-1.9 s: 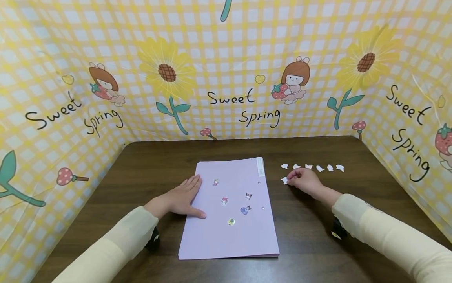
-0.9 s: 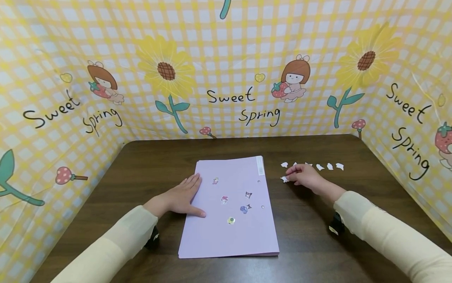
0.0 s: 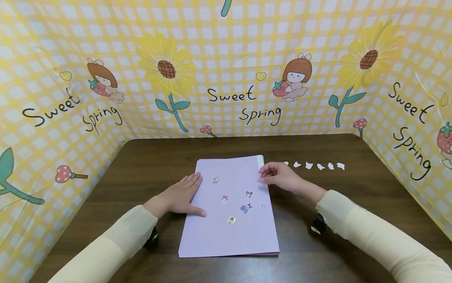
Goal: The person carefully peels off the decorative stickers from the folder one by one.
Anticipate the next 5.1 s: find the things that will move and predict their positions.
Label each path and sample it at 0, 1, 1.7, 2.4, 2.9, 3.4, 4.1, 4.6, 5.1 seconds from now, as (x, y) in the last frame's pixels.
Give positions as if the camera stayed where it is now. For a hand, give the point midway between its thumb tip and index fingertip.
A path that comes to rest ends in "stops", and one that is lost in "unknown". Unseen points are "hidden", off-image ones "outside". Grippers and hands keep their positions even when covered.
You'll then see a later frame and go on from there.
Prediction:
right hand: (252, 177) (240, 194) (241, 196) (239, 194) (240, 196) (241, 196) (242, 192) (243, 187) (248, 186)

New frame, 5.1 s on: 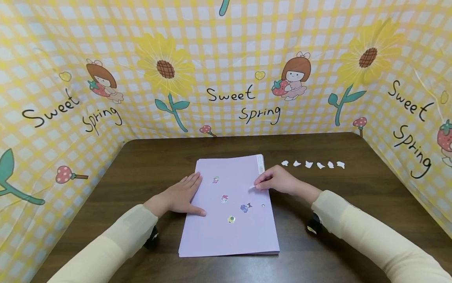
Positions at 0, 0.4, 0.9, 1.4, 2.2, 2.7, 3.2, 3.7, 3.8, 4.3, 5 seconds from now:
black-eared cartoon character sticker: (251, 188) (260, 182) (277, 175) (295, 173) (297, 178) stops
right hand: (248, 185) (255, 182) (270, 175) (287, 172) (290, 177) (290, 179) (290, 179) (291, 177) (291, 176) (271, 176) (242, 191)

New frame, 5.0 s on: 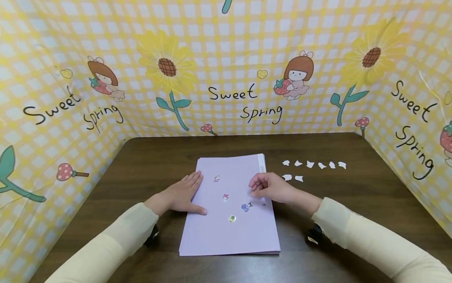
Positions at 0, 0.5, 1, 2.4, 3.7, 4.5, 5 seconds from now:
right hand: (243, 191) (238, 200) (236, 207) stops

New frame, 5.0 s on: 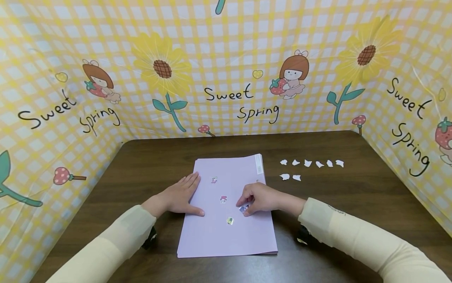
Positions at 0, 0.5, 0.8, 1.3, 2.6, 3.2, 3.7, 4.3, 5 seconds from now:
blue and purple cartoon sticker: (244, 208) (245, 208) (245, 209) (245, 207) (251, 197) (262, 188) (282, 179) (308, 174) (309, 178)
right hand: (232, 209) (234, 211) (236, 210) (234, 209) (243, 195) (257, 188) (276, 179) (299, 172) (301, 177)

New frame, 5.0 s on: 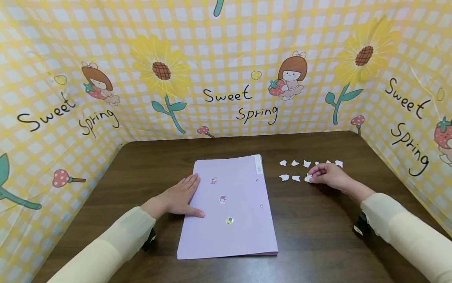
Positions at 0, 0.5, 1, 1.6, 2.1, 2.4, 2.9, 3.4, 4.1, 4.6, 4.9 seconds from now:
right hand: (301, 178) (299, 178) (299, 178) (300, 175) (288, 174) (271, 178) (242, 189) (225, 209) (222, 221) stops

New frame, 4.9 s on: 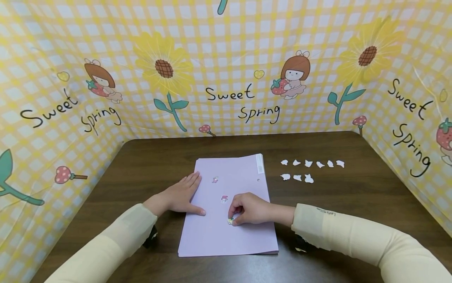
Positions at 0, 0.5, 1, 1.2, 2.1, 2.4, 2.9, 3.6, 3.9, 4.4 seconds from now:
green and yellow cartoon sticker: (230, 221) (230, 220) (229, 217) (230, 218) (237, 203) (243, 201) (253, 194) (285, 179) (300, 174) (318, 172)
right hand: (224, 221) (224, 219) (222, 216) (223, 214) (228, 199) (234, 198) (244, 193) (275, 180) (290, 174) (307, 172)

